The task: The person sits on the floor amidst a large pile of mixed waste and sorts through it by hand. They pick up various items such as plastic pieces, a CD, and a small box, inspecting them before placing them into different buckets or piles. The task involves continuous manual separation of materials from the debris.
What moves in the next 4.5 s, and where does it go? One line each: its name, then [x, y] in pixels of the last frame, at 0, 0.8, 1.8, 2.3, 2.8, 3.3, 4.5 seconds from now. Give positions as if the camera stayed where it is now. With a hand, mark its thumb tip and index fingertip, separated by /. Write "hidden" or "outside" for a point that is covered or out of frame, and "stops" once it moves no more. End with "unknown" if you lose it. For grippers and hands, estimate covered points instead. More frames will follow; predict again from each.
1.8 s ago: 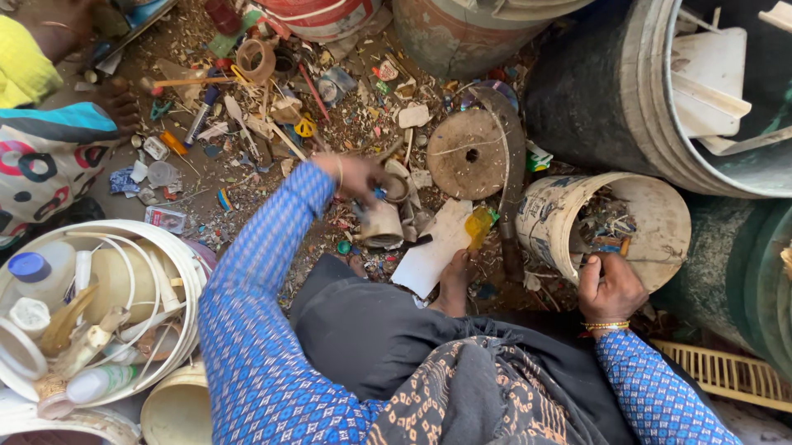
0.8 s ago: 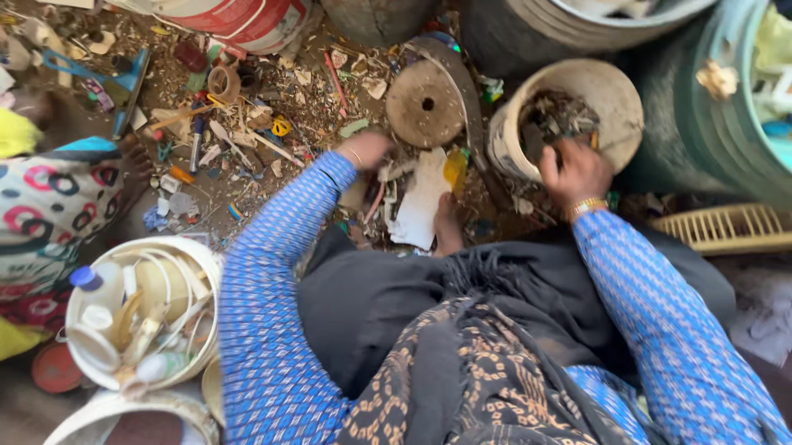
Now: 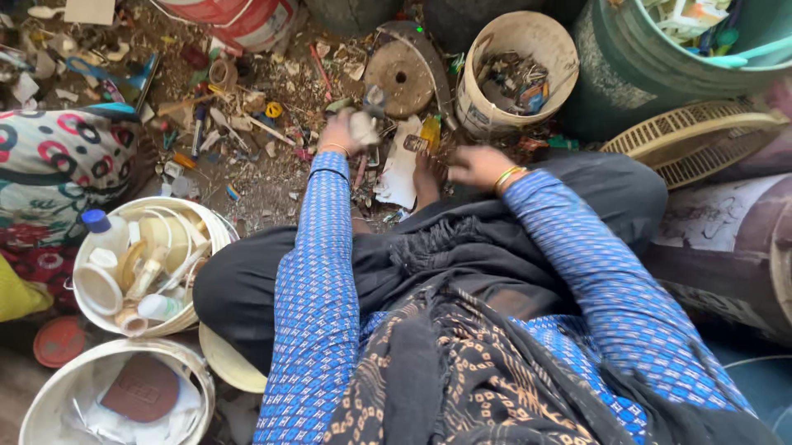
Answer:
wide beige plastic pipe fitting: [361, 129] [425, 140] [413, 171] [440, 128] outside hidden hidden
blue and orange card with white back: [401, 164] [401, 164] [391, 100] [438, 86] hidden hidden hidden
left hand: [361, 146]/[349, 115] [407, 168]/[408, 132] [353, 115]/[353, 101] [368, 124]/[363, 120] [401, 109]/[399, 108] [379, 138]/[370, 130] [371, 194]/[365, 183]
right hand: [451, 175]/[455, 162] [424, 162]/[452, 129] [420, 182]/[418, 150] [431, 140]/[437, 104] outside outside [512, 51]/[510, 48]

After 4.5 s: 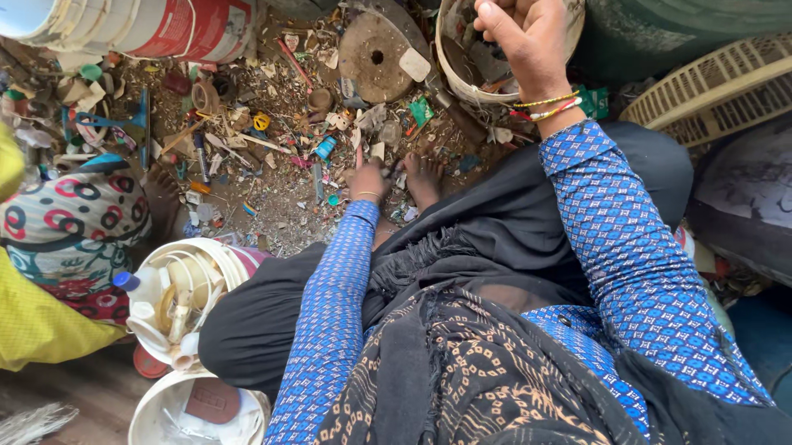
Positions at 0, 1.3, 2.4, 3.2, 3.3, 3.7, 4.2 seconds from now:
left hand: [388, 180]/[381, 168] [353, 52]/[328, 28] [380, 109]/[373, 104] [425, 139]/[422, 129] [397, 139]/[392, 125] [374, 197]/[374, 168] [389, 186]/[394, 173]
right hand: [484, 11]/[484, 2] outside [502, 12]/[501, 0] [498, 17]/[497, 13] [494, 18]/[490, 19] [489, 19]/[485, 27] [484, 16]/[477, 24]

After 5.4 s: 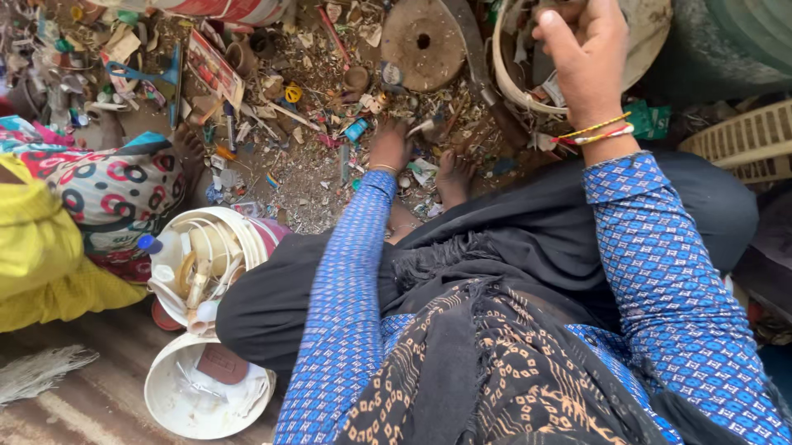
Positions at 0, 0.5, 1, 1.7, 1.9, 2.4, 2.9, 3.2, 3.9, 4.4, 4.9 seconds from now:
small round brown cap: [356, 79] [356, 79] [356, 79] [356, 79] [356, 79] [356, 79] [350, 81] [392, 116] [400, 115] [398, 84] [424, 107]
pale pink plastic stick: [421, 127] [121, 50] hidden hidden hidden hidden hidden hidden hidden hidden hidden
left hand: [406, 144]/[404, 130] [238, 80]/[225, 74] [389, 106]/[382, 104] outside [321, 64]/[303, 31] [400, 140]/[391, 129] [361, 118]/[334, 82] [390, 149]/[389, 129] [396, 114]/[387, 104] [396, 91]/[389, 72] [421, 124]/[410, 109]
right hand: [545, 18]/[554, 5] [544, 19]/[548, 2] [540, 6]/outside [543, 18]/outside [538, 25]/[543, 6] [525, 24]/[531, 7] [522, 25]/[527, 9] [522, 25]/[525, 10] [512, 21]/[517, 3] [489, 31]/[496, 6] [438, 118]/[436, 90]

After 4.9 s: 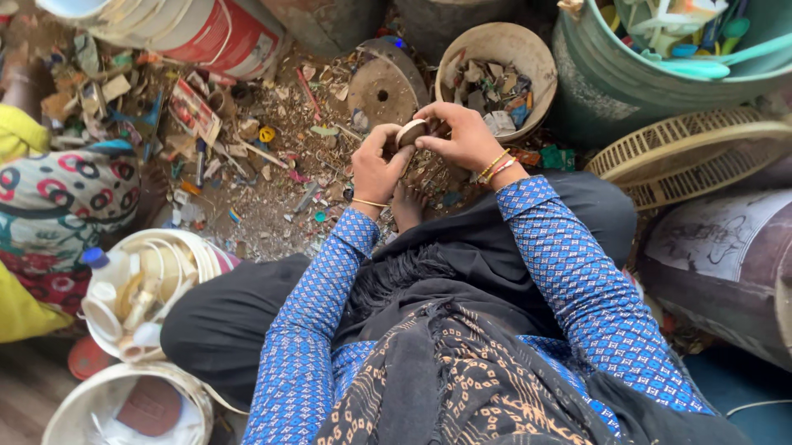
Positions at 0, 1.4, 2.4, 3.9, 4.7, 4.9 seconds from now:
left hand: [409, 146]/[401, 134] [344, 136]/[341, 134] [473, 119]/[474, 88] [384, 197]/[371, 174] [378, 177]/[376, 170] [394, 165]/[396, 151]
right hand: [422, 141]/[422, 122] [509, 73]/[505, 68] [516, 75]/[532, 47] [491, 81]/[495, 71] stops

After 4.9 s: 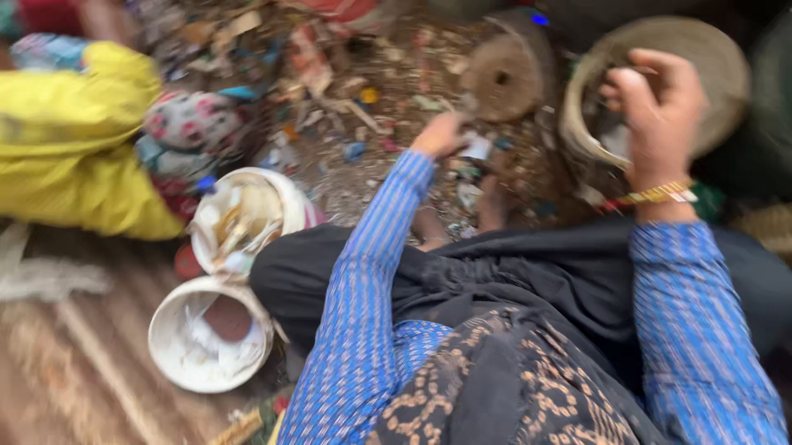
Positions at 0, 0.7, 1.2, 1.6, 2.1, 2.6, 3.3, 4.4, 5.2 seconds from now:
small teal plastic cap: [395, 186] [395, 186] [395, 186] hidden hidden hidden [550, 103] hidden hidden
left hand: [476, 138]/[483, 121] [454, 188]/[450, 159] [418, 154]/[419, 148] [424, 178]/[419, 174] [397, 183]/[391, 180] [400, 166]/[394, 166] [544, 101]/[571, 72] [479, 140]/[488, 117] [289, 229]/[290, 223]
right hand: [627, 77]/[638, 57] [626, 82]/[632, 71] [608, 88]/[613, 73] [602, 86]/[606, 72] [602, 82]/[607, 73] [598, 85]/[604, 73] [589, 69]/[559, 80] [645, 62]/[655, 50] [608, 93]/[626, 73]

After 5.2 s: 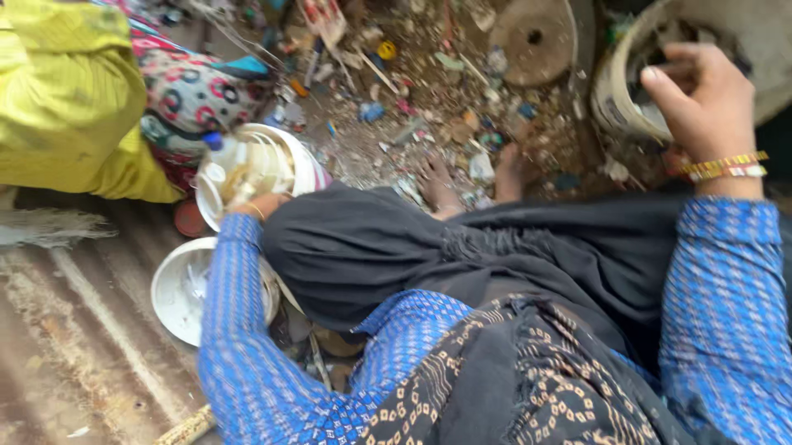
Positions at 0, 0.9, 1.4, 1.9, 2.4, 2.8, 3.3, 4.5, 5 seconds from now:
left hand: [291, 203]/[292, 196] [420, 127]/[419, 117] [486, 134]/[480, 126] [463, 135]/[453, 121] [473, 138]/[467, 128] [475, 140]/[478, 122] [433, 90]/[432, 96] [476, 102]/[486, 106] [765, 48]/[773, 17]
right hand: [654, 76]/[675, 54] [635, 76]/[659, 52] [610, 83]/[630, 56] [612, 84]/[634, 55] [612, 90]/[635, 59] [613, 93]/[637, 61] [614, 97]/[638, 62] [613, 91]/[635, 57] [681, 59]/[707, 41]

